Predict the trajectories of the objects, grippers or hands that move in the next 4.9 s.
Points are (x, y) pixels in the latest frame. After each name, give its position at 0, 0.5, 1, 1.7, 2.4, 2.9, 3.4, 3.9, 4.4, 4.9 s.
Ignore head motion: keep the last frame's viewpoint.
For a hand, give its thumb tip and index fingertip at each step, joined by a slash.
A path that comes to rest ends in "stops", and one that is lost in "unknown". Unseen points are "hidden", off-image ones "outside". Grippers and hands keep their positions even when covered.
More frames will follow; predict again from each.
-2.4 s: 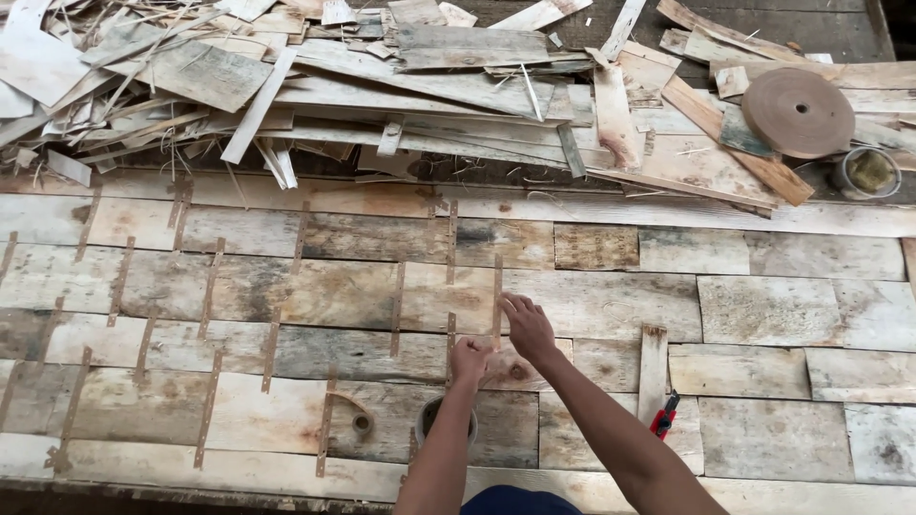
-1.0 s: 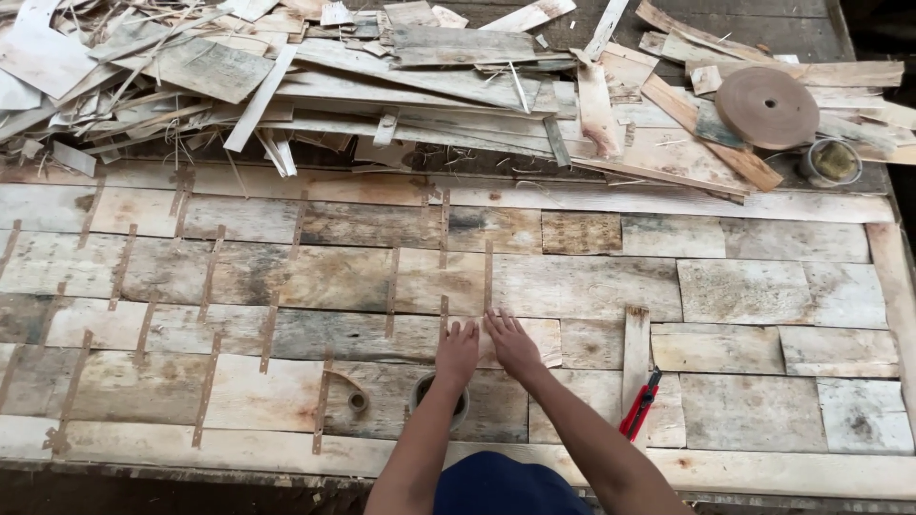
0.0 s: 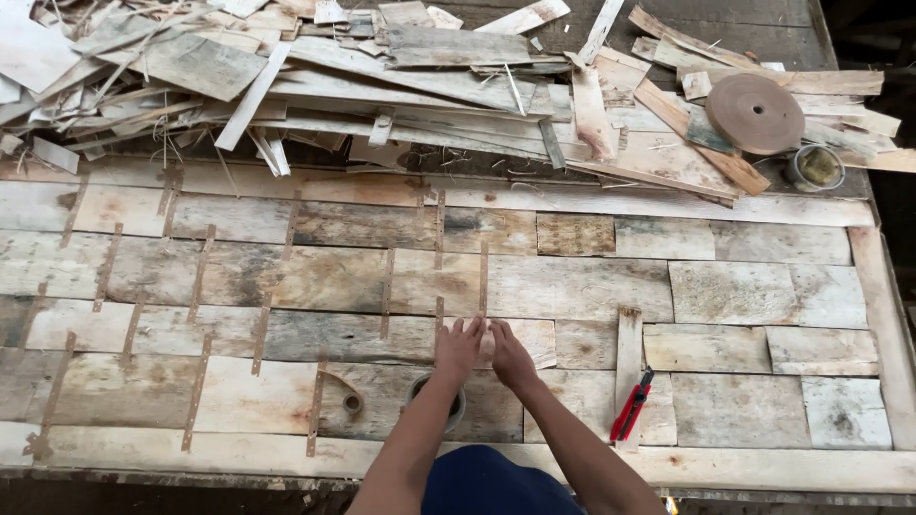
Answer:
small brown tape roll: (352, 403) (352, 403) (352, 403) (352, 403) (352, 403) (351, 403) (350, 403) (351, 401) (394, 392) (401, 409)
left hand: (479, 345)/(484, 326) (476, 341)/(483, 323) (478, 337)/(487, 312) (471, 338)/(485, 320) (472, 357)/(474, 348) (388, 379)/(378, 381) (343, 406)/(322, 398) (357, 415)/(347, 396) (399, 414)/(400, 385) (408, 433)/(408, 405)
right hand: (501, 349)/(488, 327) (496, 340)/(479, 306) (495, 294)/(479, 262) (486, 328)/(484, 292) (530, 370)/(533, 378) (490, 407)/(487, 410) (445, 412)/(462, 401) (442, 418)/(451, 403) (419, 408)/(420, 398) (410, 414)/(417, 408)

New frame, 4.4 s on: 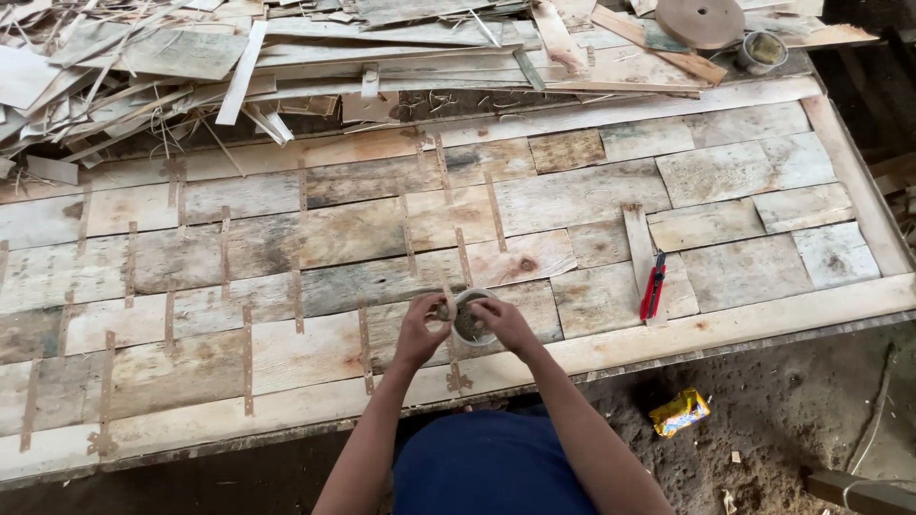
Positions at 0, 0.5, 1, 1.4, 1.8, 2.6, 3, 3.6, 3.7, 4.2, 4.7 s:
small brown tape roll: (441, 309) (451, 321) (452, 330) (446, 334) (439, 334) hidden hidden hidden hidden hidden hidden
left hand: (451, 322)/(446, 297) (465, 335)/(458, 311) (461, 326)/(466, 332) (457, 322)/(458, 340) (445, 324)/(448, 340) (459, 308)/(459, 325) (457, 305)/(457, 321) (458, 300)/(460, 314) (459, 297)/(460, 311) (433, 293)/(443, 300) (414, 338)/(401, 322)
right hand: (470, 308)/(467, 305) (463, 314)/(468, 311) (458, 314)/(462, 310) (469, 303)/(473, 305) (493, 290)/(496, 287) (466, 297)/(470, 303) (457, 300)/(464, 306) (456, 296)/(459, 298) (456, 293)/(456, 295) (481, 284)/(484, 284) (471, 307)/(479, 312)

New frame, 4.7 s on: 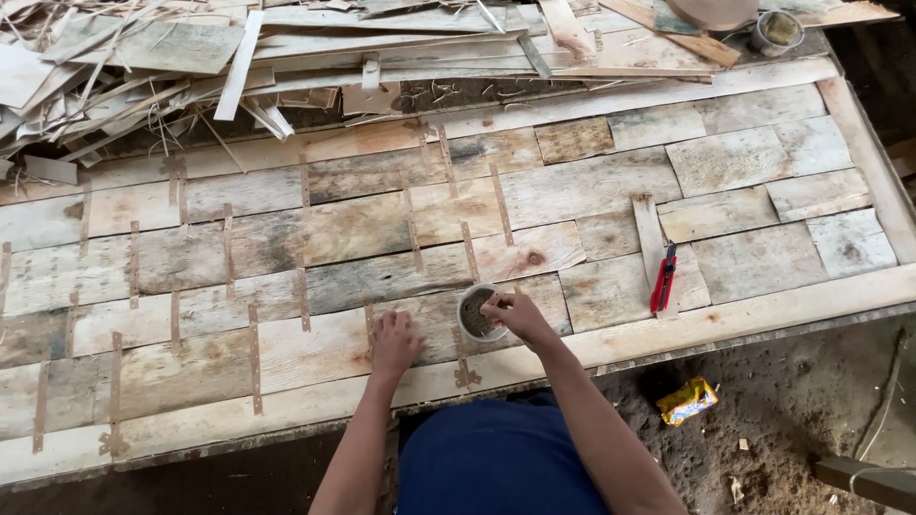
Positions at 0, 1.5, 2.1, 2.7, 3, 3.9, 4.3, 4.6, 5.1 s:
perforated brown tape strip: (497, 302) (446, 300) (446, 294) (451, 293) (451, 293) (449, 292) (449, 292) (451, 294) (457, 296)
left hand: (422, 337)/(408, 321) (394, 280)/(397, 276) (478, 333)/(490, 308) (482, 341)/(490, 308) (483, 342)/(489, 307) (492, 350)/(493, 307) (491, 350)/(491, 308) stops
right hand: (480, 307)/(487, 311) (490, 318)/(493, 314) (493, 319)/(499, 317) (497, 318)/(495, 326) (491, 321)/(492, 333) (490, 322)/(492, 329) (492, 322)/(491, 327) (493, 322)/(497, 323) (502, 322)/(506, 324)

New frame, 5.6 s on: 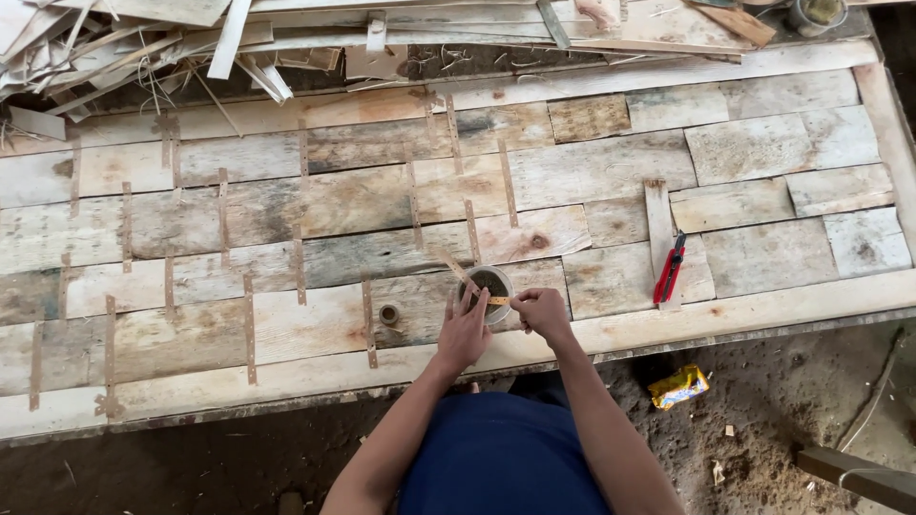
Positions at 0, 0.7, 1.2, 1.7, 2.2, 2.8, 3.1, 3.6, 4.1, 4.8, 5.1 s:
perforated brown tape strip: (469, 282) (492, 297) (515, 291) (573, 253) (552, 283) (526, 289) (527, 291) (528, 275) (544, 258) (597, 262) (632, 265)
left hand: (484, 327)/(486, 288) (484, 327)/(487, 287) (488, 327)/(487, 288) (476, 324)/(480, 323) (446, 281)/(445, 277) (524, 283)/(530, 278) (523, 289)/(529, 282) (522, 283)/(521, 263) (538, 261)/(526, 247) (585, 258)/(577, 245) (578, 276)/(579, 260)
right hand: (512, 304)/(514, 305) (521, 300)/(524, 302) (543, 288)/(542, 288) (588, 252)/(583, 258) (565, 266)/(558, 266) (532, 288)/(531, 288) (533, 291)/(533, 288) (541, 277)/(541, 273) (555, 265)/(568, 244) (609, 259)/(620, 239) (636, 264)/(642, 240)

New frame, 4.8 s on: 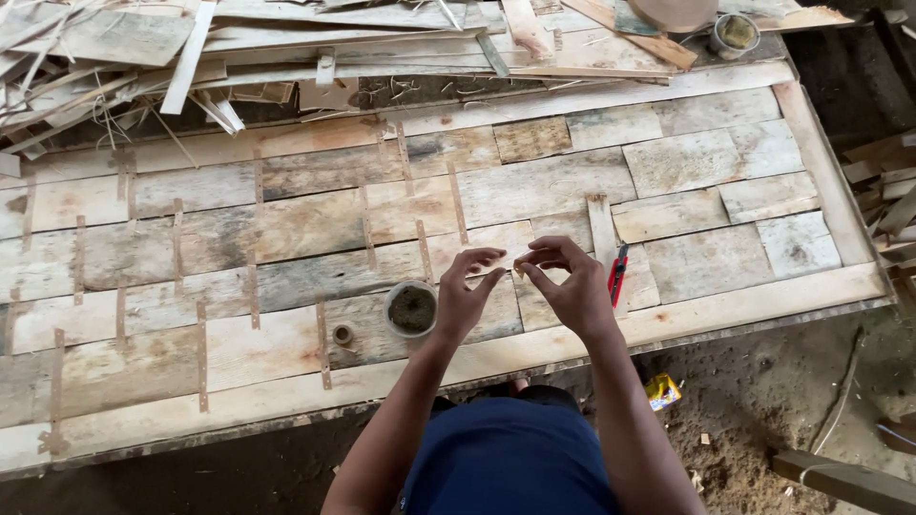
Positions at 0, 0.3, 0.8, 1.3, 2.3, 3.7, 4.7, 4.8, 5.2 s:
perforated brown tape strip: (514, 272) (540, 273) (550, 288) (553, 295) (539, 291) (515, 300) stops
left hand: (506, 269)/(497, 257) (512, 288)/(511, 273) (533, 298)/(536, 285) (530, 315)/(531, 301) (524, 337)/(512, 316) (523, 355)/(509, 359) stops
right hand: (520, 268)/(530, 249) (544, 271)/(547, 249) (571, 276)/(573, 256) (579, 278)/(581, 259) (560, 258)/(562, 237) (508, 258)/(501, 243) stops

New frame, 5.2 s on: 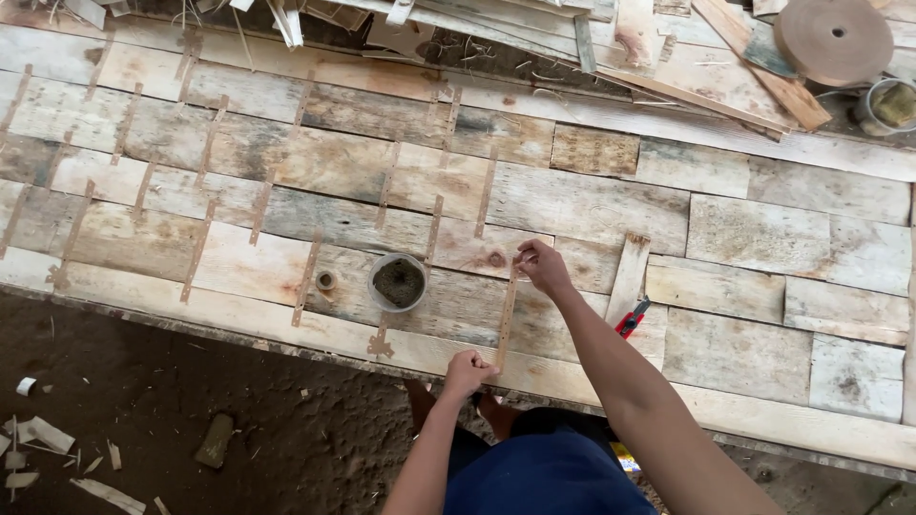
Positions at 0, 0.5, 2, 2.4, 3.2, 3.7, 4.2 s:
right hand: (518, 269)/(517, 251) (518, 269)/(517, 250) (519, 254)/(525, 246) (514, 258)/(528, 272) (510, 273)/(533, 290) (509, 283)/(526, 299) (534, 307)/(513, 277)

